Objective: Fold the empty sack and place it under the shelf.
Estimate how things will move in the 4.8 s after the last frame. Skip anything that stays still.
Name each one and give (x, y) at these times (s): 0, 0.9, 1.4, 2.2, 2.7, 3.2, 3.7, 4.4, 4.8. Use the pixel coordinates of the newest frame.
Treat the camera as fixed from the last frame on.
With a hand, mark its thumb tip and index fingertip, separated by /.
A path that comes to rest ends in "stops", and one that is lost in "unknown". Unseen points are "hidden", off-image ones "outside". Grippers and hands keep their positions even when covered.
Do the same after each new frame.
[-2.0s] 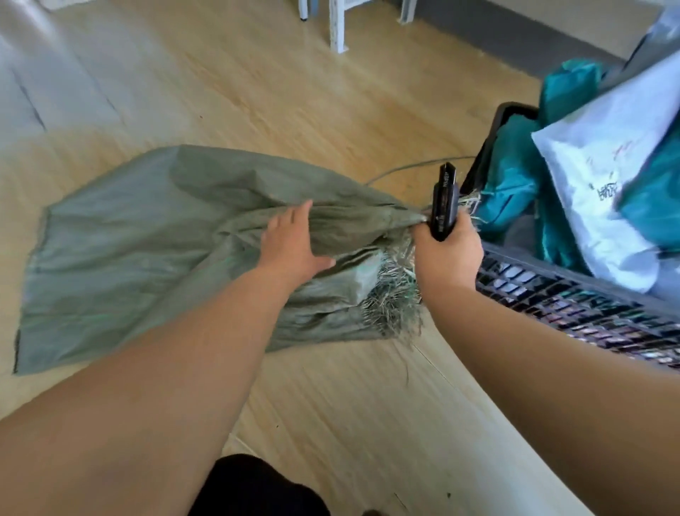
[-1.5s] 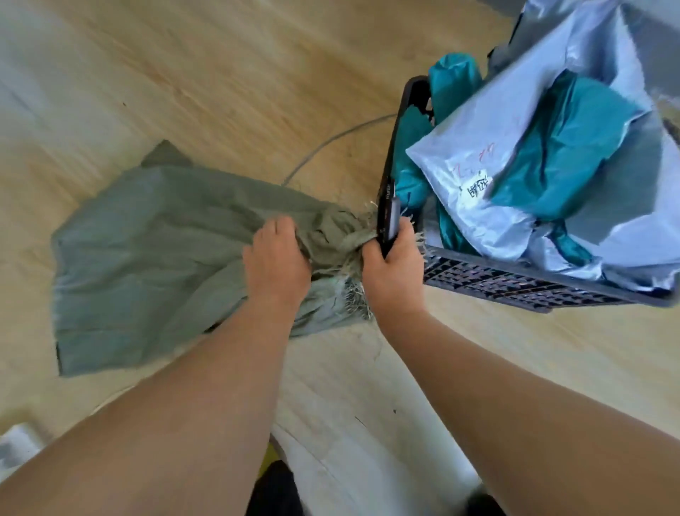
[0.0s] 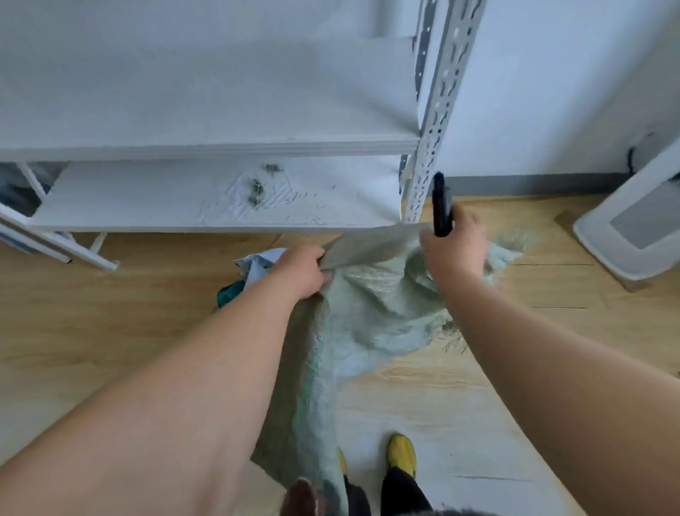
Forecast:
green woven sack: (345, 319) (343, 301) (360, 303) (378, 278) (366, 313) (387, 265) (396, 258) (386, 279) (379, 282)
black utility knife: (442, 210) (416, 265) (486, 194) (567, 40) (471, 142) (588, 96) (654, 115) (492, 214) (485, 237)
left hand: (330, 274)/(326, 274) (338, 208)/(342, 202) (425, 257)/(424, 211) (428, 108)/(412, 104) (403, 129)/(417, 123) (317, 223)/(325, 216) (278, 183)/(280, 183) (377, 159)/(372, 139) (346, 141)/(325, 105)
right hand: (427, 232)/(437, 212) (369, 270)/(404, 262) (450, 193)/(461, 196) (527, 76)/(525, 80) (426, 148)/(450, 103) (555, 88)/(561, 97) (606, 113)/(606, 125) (455, 210)/(461, 203) (432, 242)/(446, 202)

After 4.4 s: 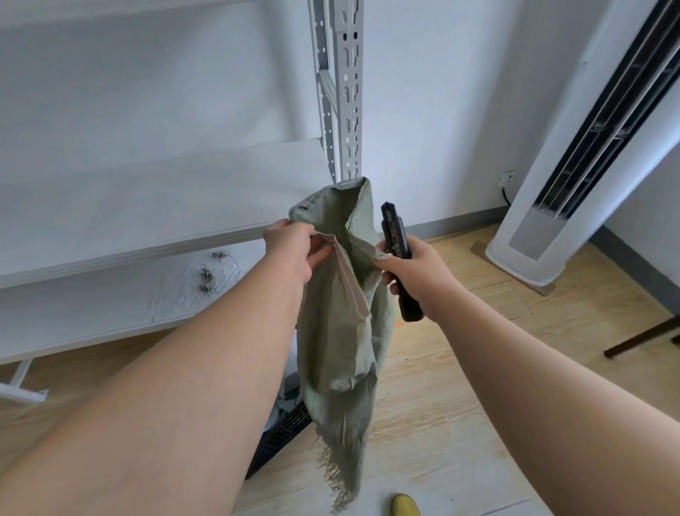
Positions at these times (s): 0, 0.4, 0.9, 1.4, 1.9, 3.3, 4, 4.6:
green woven sack: (340, 325) (335, 327) (339, 318) (359, 313) (371, 322) (408, 305) (410, 290) (404, 367)
black utility knife: (401, 259) (399, 275) (403, 253) (430, 242) (417, 272) (464, 285) (487, 278) (497, 300)
left hand: (312, 235)/(306, 221) (286, 227)/(266, 204) (304, 227)/(288, 212) (352, 211)/(352, 203) (368, 226)/(366, 222) (382, 177)/(375, 172) (354, 273)/(308, 280) (338, 335)/(326, 339)
right hand: (375, 261)/(379, 255) (364, 287)/(368, 257) (379, 253)/(385, 250) (400, 232)/(405, 229) (392, 270)/(395, 266) (434, 293)/(452, 290) (461, 255)/(449, 266) (462, 291)/(478, 298)

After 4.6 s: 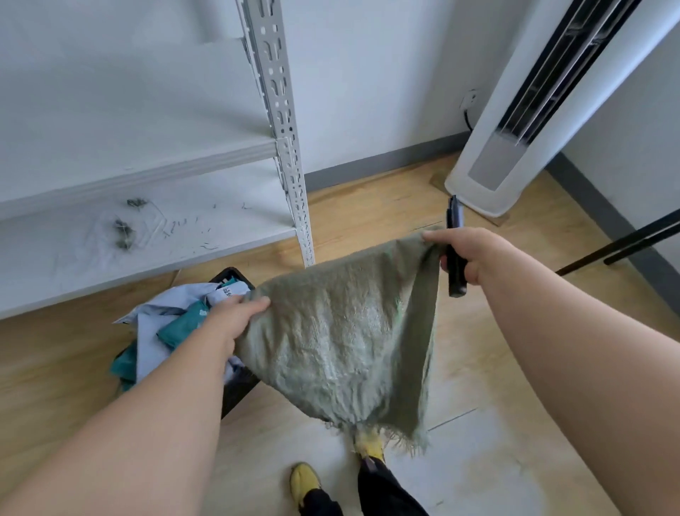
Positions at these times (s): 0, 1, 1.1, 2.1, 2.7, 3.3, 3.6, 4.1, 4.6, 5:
green woven sack: (351, 330) (306, 261) (312, 259) (318, 312) (438, 238) (501, 189) (445, 144) (415, 151) (396, 115) (412, 106)
black utility knife: (456, 247) (434, 215) (437, 207) (457, 246) (542, 191) (514, 131) (489, 81) (428, 109) (405, 93) (422, 75)
left hand: (274, 298)/(262, 302) (190, 202)/(189, 214) (190, 188)/(200, 206) (218, 287)/(213, 262) (401, 155)/(351, 126) (500, 197)/(461, 177) (444, 154)/(435, 151) (409, 140)/(421, 133) (373, 110)/(382, 105) (390, 95)/(391, 75)
right hand: (417, 238)/(435, 245) (398, 191)/(412, 206) (408, 178)/(415, 195) (425, 240)/(449, 233) (516, 185)/(523, 192) (500, 105)/(493, 114) (473, 59)/(465, 74) (418, 112)/(428, 112) (416, 100)/(397, 100) (435, 77)/(420, 84)

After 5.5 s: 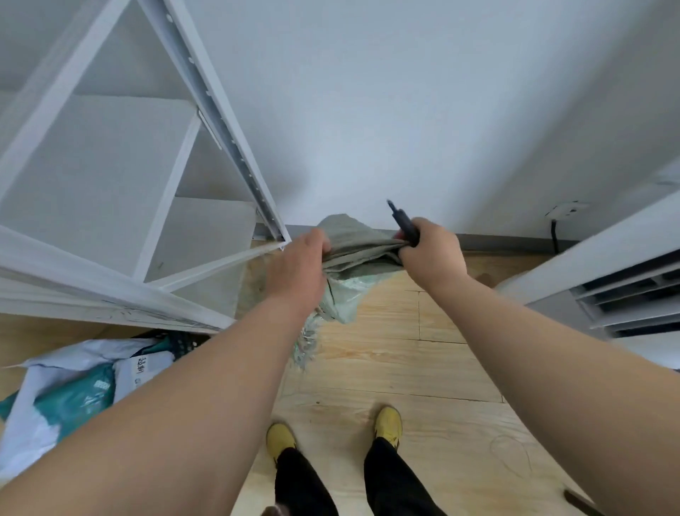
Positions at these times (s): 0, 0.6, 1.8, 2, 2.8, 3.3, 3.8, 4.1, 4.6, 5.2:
green woven sack: (351, 266) (327, 278) (319, 279) (311, 292) (310, 288) (313, 292) (324, 294) (318, 295) (310, 296) (306, 331)
black utility knife: (407, 227) (410, 289) (342, 305) (348, 319) (330, 292) (338, 289) (322, 305) (316, 311) (321, 301) (329, 338)
left hand: (312, 271)/(322, 250) (264, 247)/(264, 241) (298, 324)/(312, 306) (303, 337)/(313, 321) (311, 316)/(307, 298) (307, 302)/(304, 291) (318, 294)/(326, 303) (290, 299)/(303, 299) (312, 338)/(304, 323) (311, 352)/(308, 339)
right hand: (408, 254)/(396, 246) (397, 292)/(401, 293) (329, 309)/(336, 302) (336, 320)/(344, 319) (324, 295)/(324, 291) (333, 299)/(336, 287) (323, 315)/(321, 296) (303, 305)/(309, 299) (323, 310)/(320, 301) (323, 334)/(324, 333)

